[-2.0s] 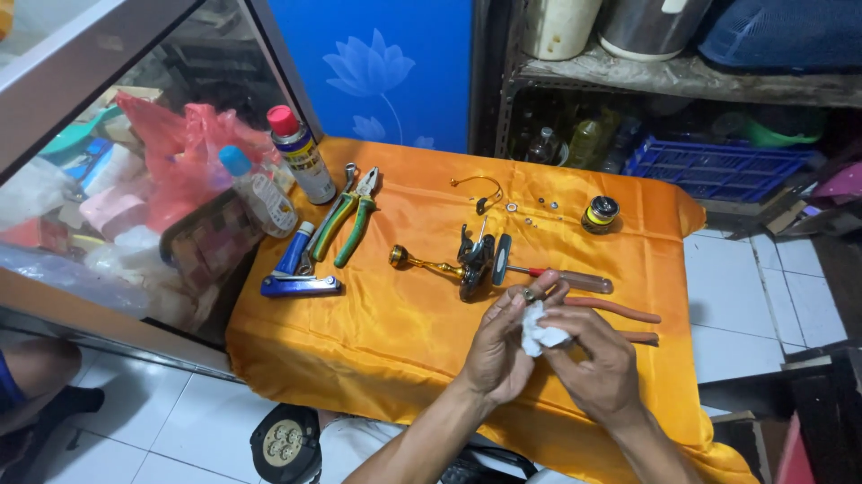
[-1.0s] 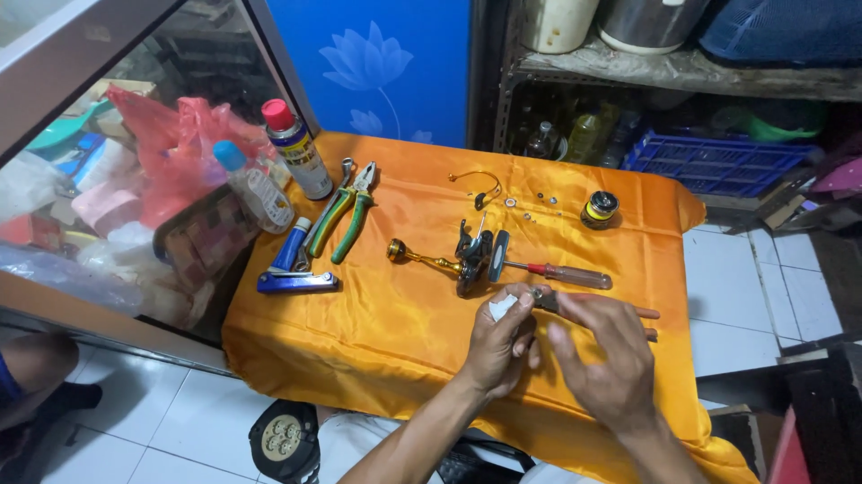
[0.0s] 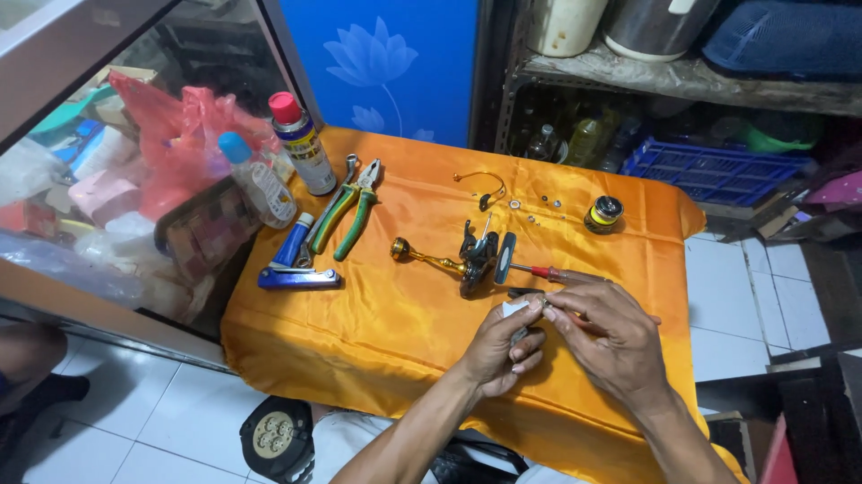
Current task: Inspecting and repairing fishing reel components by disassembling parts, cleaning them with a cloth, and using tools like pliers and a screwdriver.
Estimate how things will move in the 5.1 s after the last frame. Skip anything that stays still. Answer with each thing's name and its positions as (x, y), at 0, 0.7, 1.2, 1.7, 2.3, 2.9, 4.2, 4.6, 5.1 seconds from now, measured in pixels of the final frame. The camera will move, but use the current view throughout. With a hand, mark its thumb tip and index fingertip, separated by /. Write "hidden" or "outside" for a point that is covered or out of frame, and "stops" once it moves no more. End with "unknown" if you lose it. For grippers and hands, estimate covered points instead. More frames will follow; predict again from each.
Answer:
crumpled white tissue: (515, 311) (509, 309) (513, 322) (508, 310) (509, 308) (511, 307) (519, 326) (516, 322) (506, 333)
small metal bearing: (544, 304) (543, 299) (552, 299) (550, 304) (549, 299) (550, 299) (557, 308) (559, 316) (547, 317)
left hand: (540, 306)/(546, 304) (540, 300)/(541, 303) (548, 307)/(546, 304) (544, 304)/(541, 308) (543, 300)/(543, 304) (542, 303)/(542, 304) (547, 314)/(549, 308) (554, 317)/(552, 321) (537, 322)/(538, 315)
right hand: (550, 316)/(548, 297) (554, 317)/(546, 300) (550, 348)/(555, 307) (568, 331)/(559, 307) (554, 350)/(554, 303) (567, 335)/(551, 308) (553, 377)/(560, 315) (584, 351)/(566, 325) (572, 399)/(556, 329)

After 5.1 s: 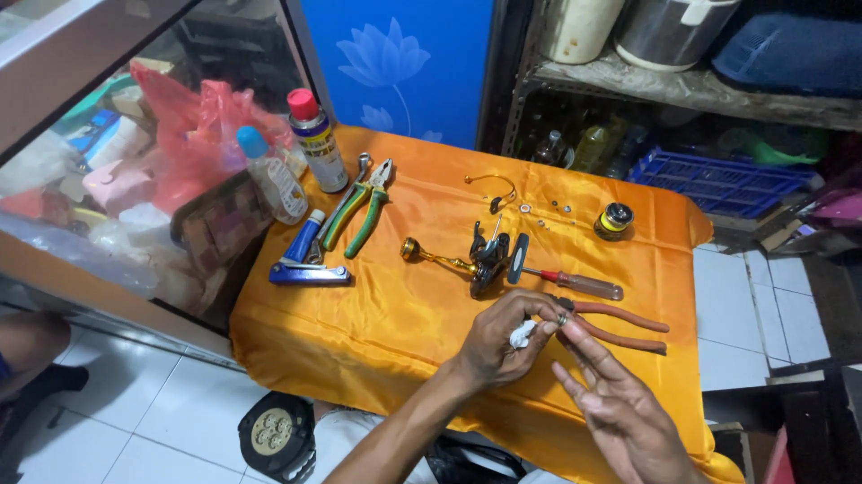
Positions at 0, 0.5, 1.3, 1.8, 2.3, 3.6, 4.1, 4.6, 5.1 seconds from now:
crumpled white tissue: (521, 333) (521, 323) (513, 317) (508, 332) (499, 331) (499, 329) (503, 336) stops
small metal bearing: (562, 319) (560, 313) (552, 318) hidden hidden (535, 171) (563, 225) (556, 243) (558, 240)
left hand: (553, 323)/(554, 316) (554, 314)/(554, 315) (543, 316)/(546, 314) (542, 332)/(537, 336) (530, 330)/(521, 337) (525, 327)/(523, 333) (533, 337)/(523, 336) stops
right hand: (584, 401)/(568, 332) (564, 363)/(569, 326) (555, 334)/(554, 303) (568, 266)/(566, 249) (559, 221)/(554, 216) (535, 174)/(530, 167) (566, 229)/(557, 224) (558, 246)/(551, 244) (563, 243)/(551, 241)

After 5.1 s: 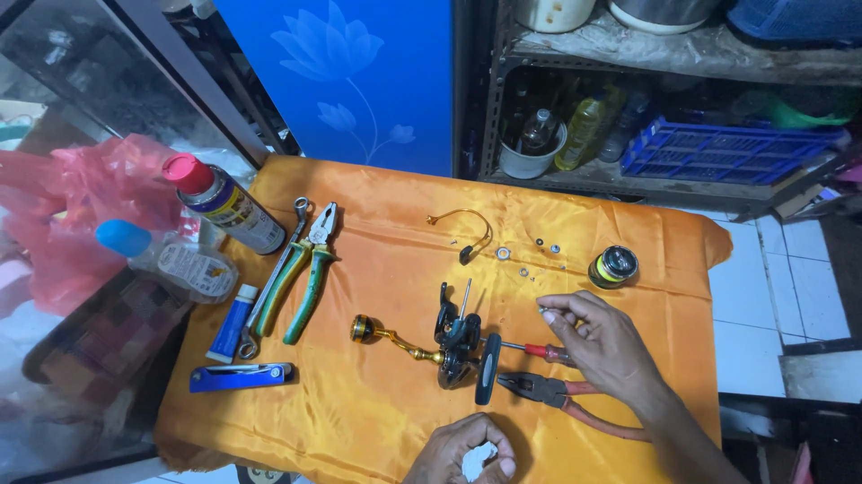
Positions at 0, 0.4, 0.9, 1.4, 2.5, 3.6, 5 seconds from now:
crumpled white tissue: (478, 461) (477, 460) (477, 460) (477, 453) (464, 445) (466, 453) (466, 453)
small metal bearing: (543, 309) (552, 303) (557, 335) (538, 414) (519, 430) (520, 440) (520, 440)
tiny metal washer: (523, 272) (523, 272) (523, 272) (523, 272) (523, 272) (553, 279) (553, 301)
left hand: (514, 460)/(505, 460) (514, 456)/(503, 455) (511, 461)/(505, 464) (525, 447)/(528, 427) (514, 433)/(512, 437) (518, 446)/(513, 441) (520, 445)/(515, 439)
right hand: (549, 316)/(534, 308) (558, 311)/(544, 301) (565, 345)/(546, 329) (547, 427)/(533, 401) (533, 300)/(530, 282) (562, 294)/(552, 281) (553, 328)/(547, 304)

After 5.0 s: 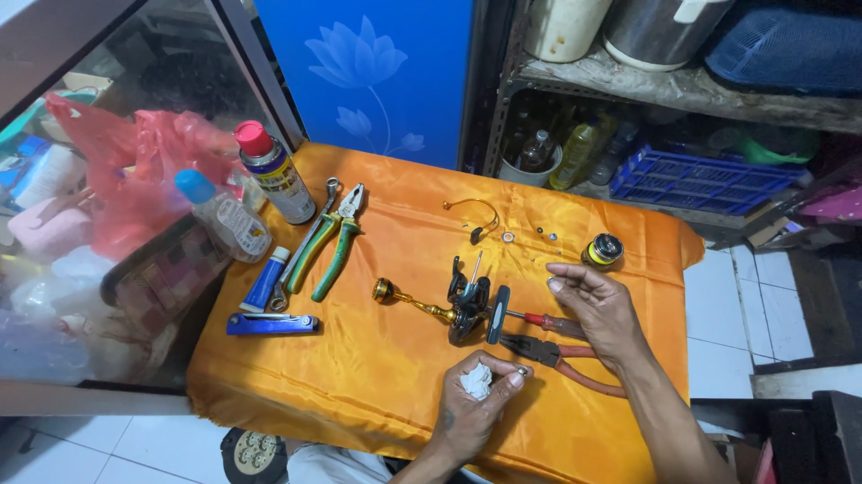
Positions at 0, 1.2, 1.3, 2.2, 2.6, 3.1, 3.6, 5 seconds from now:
tiny metal washer: (551, 273) (557, 284) (556, 284) (546, 258) (573, 234) (557, 227) (551, 231) (551, 231)
right hand: (552, 288)/(547, 270) (561, 290)/(561, 285) (562, 290)/(559, 282) (545, 266)/(544, 257) (580, 239)/(570, 235) (564, 223)/(558, 225) (558, 222)/(550, 231) (556, 226)/(550, 229)

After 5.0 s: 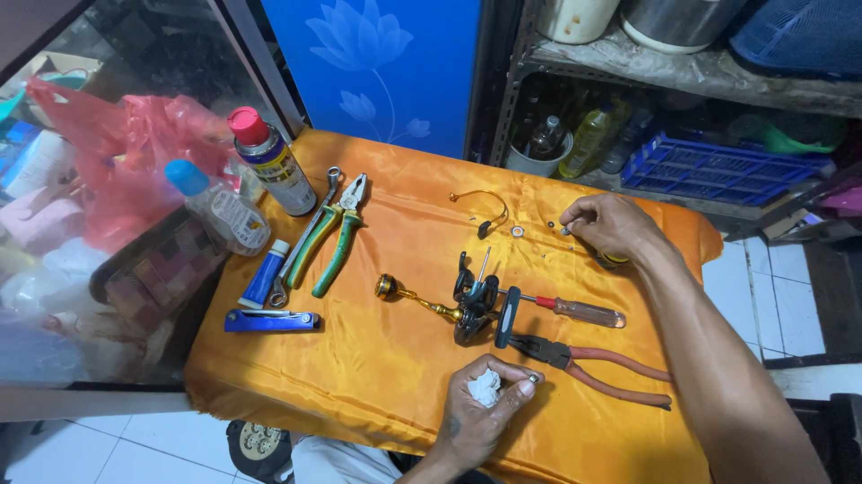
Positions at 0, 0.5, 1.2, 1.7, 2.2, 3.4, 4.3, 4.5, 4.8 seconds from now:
crumpled white tissue: (485, 389) (484, 388) (481, 388) (481, 388) (476, 378) (476, 421) (477, 436) (475, 413) (470, 427)
small metal bearing: (533, 378) (531, 378) (531, 377) (531, 381) (523, 380) (524, 398) (528, 406) stops
left hand: (532, 383)/(526, 380) (530, 383)/(526, 380) (530, 382)/(526, 380) (528, 383)/(523, 382) (514, 371)/(512, 378) (514, 405)/(518, 398) (519, 425)/(520, 416) (520, 410)/(515, 406) (516, 420)/(515, 412)
right hand: (569, 223)/(562, 226) (566, 231)/(564, 230) (588, 225)/(584, 210) (544, 382)/(539, 366) (532, 405)/(531, 394) (526, 433)/(530, 405) (538, 462)/(533, 405) (548, 435)/(531, 416) (531, 454)/(524, 414)

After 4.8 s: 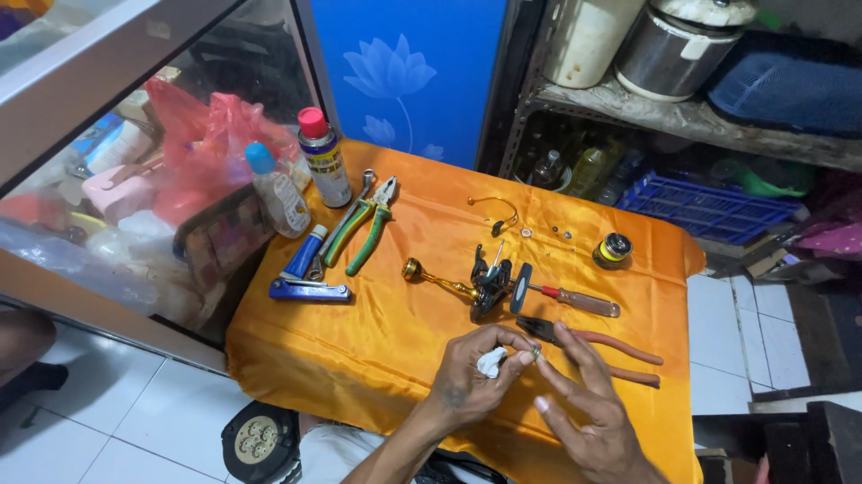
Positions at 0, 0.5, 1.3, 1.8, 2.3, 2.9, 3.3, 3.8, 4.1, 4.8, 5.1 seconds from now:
crumpled white tissue: (492, 362) (485, 352) (477, 352) (488, 349) (486, 350) (481, 347) (484, 358) (482, 345) stops
small metal bearing: (536, 352) (526, 349) (522, 340) (523, 345) (520, 342) (515, 336) (523, 338) (524, 342) (518, 332) (515, 341) (515, 342)
left hand: (531, 353)/(529, 352) (524, 346)/(520, 350) (520, 347)/(518, 341) (518, 345)/(518, 345) (516, 342)/(518, 343) (510, 337)/(511, 340) (516, 343)/(520, 340) (520, 345)/(519, 348) (513, 338)/(516, 336) (511, 342)/(513, 348) (512, 344)/(512, 344)
right hand: (539, 400)/(535, 360) (548, 384)/(530, 351) (524, 408)/(525, 345) (529, 362)/(526, 333) (524, 355)/(519, 332) (531, 359)/(519, 337) (522, 395)/(524, 341) (544, 376)/(531, 350) (514, 404)/(520, 337) (530, 351)/(526, 341) (530, 352)/(527, 341)

